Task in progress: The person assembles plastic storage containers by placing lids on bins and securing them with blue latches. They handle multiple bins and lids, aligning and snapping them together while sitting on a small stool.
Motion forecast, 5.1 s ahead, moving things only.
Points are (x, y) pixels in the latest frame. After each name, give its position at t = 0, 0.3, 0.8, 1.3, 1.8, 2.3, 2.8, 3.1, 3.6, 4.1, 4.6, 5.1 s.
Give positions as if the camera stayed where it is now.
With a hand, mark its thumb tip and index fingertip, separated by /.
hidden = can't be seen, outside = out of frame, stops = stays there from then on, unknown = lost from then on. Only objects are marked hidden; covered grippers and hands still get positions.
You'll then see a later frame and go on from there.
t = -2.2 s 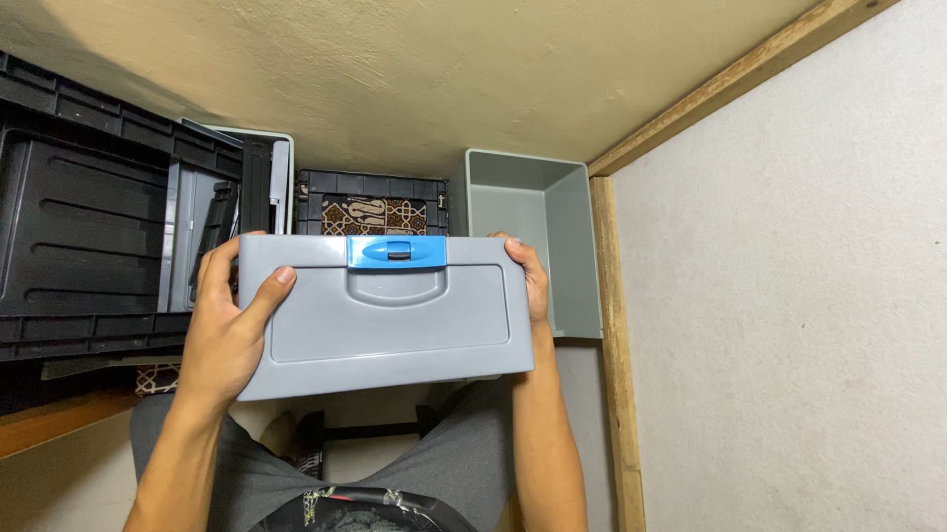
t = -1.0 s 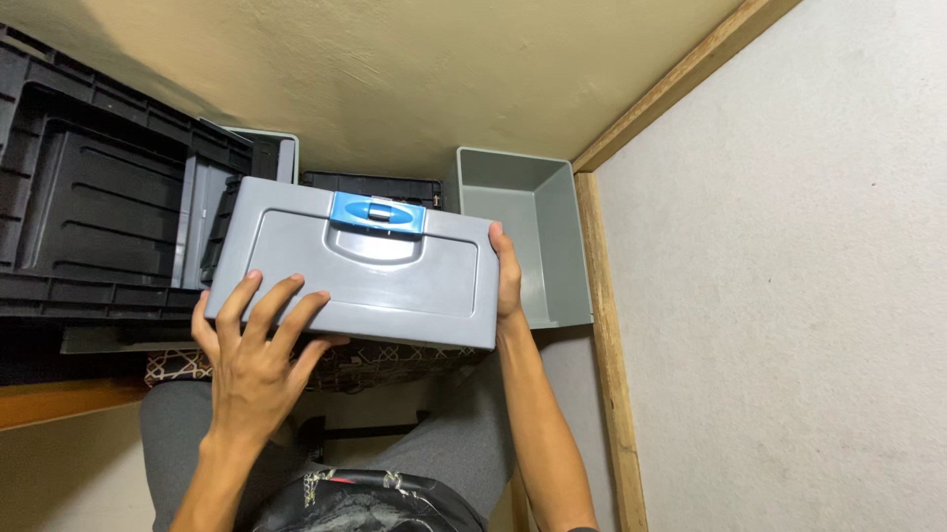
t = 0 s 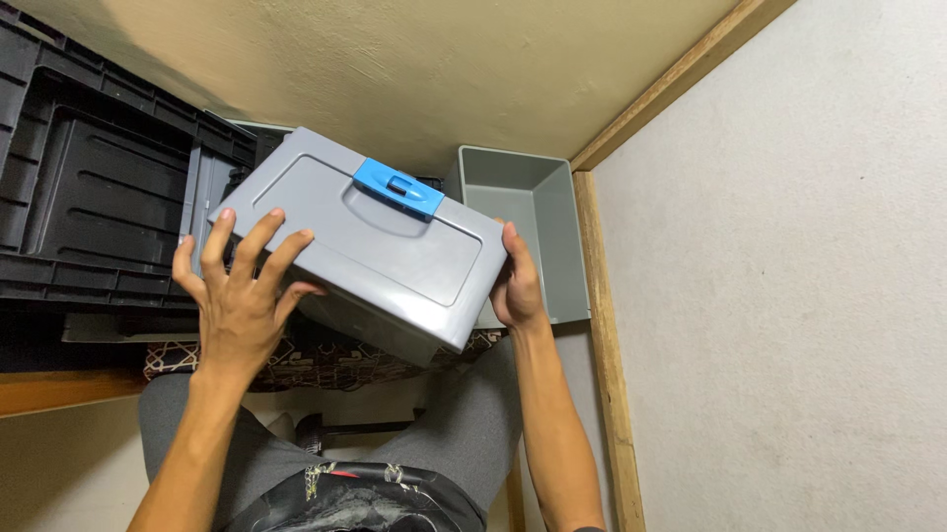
gray lid with blue latch: (360, 236) (346, 228) (393, 239) (399, 275) (384, 287) (375, 290) (332, 280) (330, 274) (279, 267) (244, 272) (273, 248) (292, 255)
gray-green plastic bin with sticker: (377, 328) (380, 359) (362, 405) (360, 415) (358, 429) (357, 435) (348, 441) (344, 441) (288, 448) (293, 434) (324, 396) (321, 419)
left hand: (319, 288)/(312, 240) (282, 257)/(266, 196) (283, 255)/(287, 192) (330, 289)/(324, 243) (345, 313)/(333, 258) (401, 362)/(389, 290) (327, 323)/(338, 281) (192, 276)/(275, 281) (298, 323)/(276, 259) (295, 342)/(224, 278) (180, 325)/(182, 275) (138, 306)/(173, 278)
right hand: (513, 225)/(480, 236) (521, 241)/(467, 233) (572, 257)/(507, 249) (523, 323)/(550, 272) (443, 354)/(473, 318) (428, 362)/(458, 322) (475, 325)/(493, 258) (426, 337)/(414, 306) (330, 390)/(335, 315) (376, 292)/(382, 261) (421, 273)/(424, 255) (459, 318)/(464, 288)

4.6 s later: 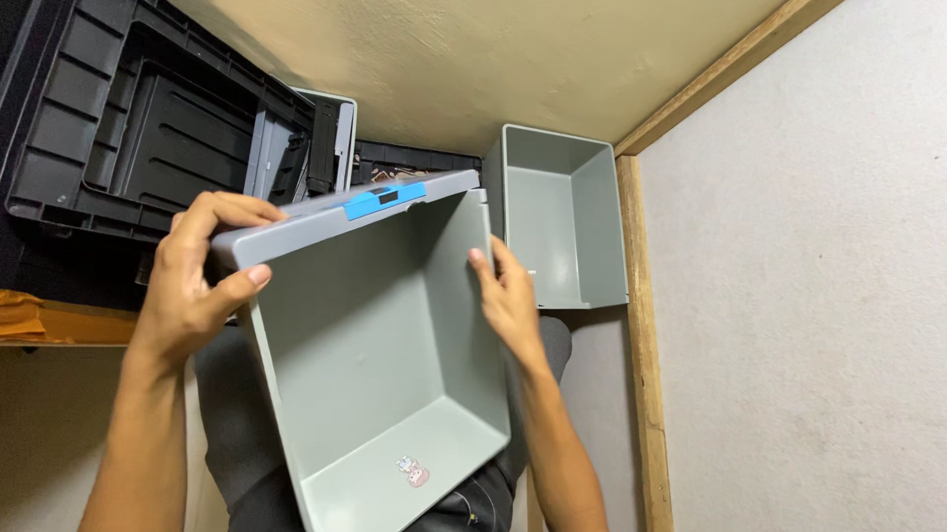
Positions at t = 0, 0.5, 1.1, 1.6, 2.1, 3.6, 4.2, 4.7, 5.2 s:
gray lid with blue latch: (349, 211) (364, 221) (391, 231) (402, 242) (398, 238) (414, 254) (406, 242) (408, 247) (400, 237)
gray-green plastic bin with sticker: (377, 362) (377, 383) (392, 395) (400, 400) stops
left hand: (262, 275)/(263, 229) (226, 253)/(253, 231) (243, 259)/(275, 231) (264, 269)/(284, 228) (259, 260)/(275, 228) (304, 280)/(308, 229) (295, 278)/(300, 214) (290, 269)/(302, 234) (306, 256)/(280, 201)
right hand: (473, 254)/(475, 238) (512, 300)/(516, 272) (516, 250)/(540, 198) (591, 275)/(552, 227) (569, 279)/(550, 219) (541, 281)/(547, 251) (519, 297)/(538, 237) stops

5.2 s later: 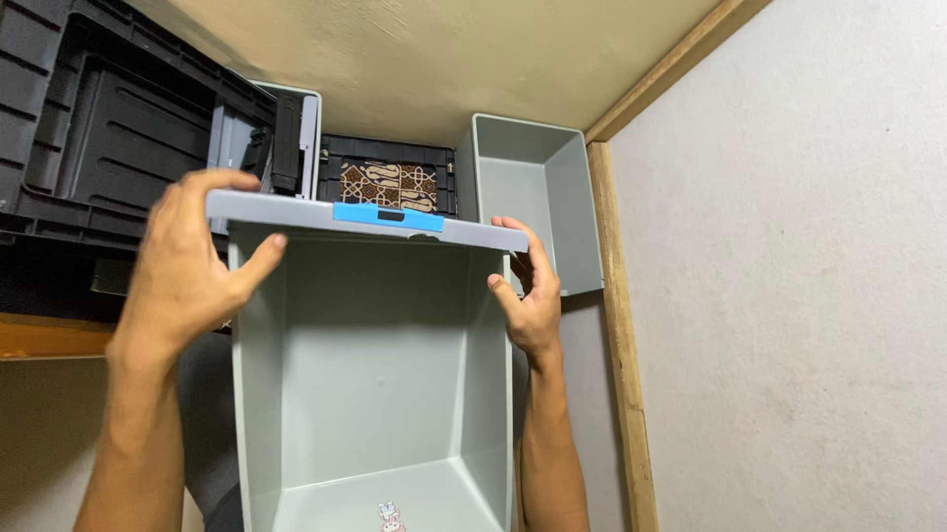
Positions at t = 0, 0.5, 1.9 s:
left hand: (271, 243)/(240, 187) (263, 210)/(274, 206) (262, 259)/(265, 221)

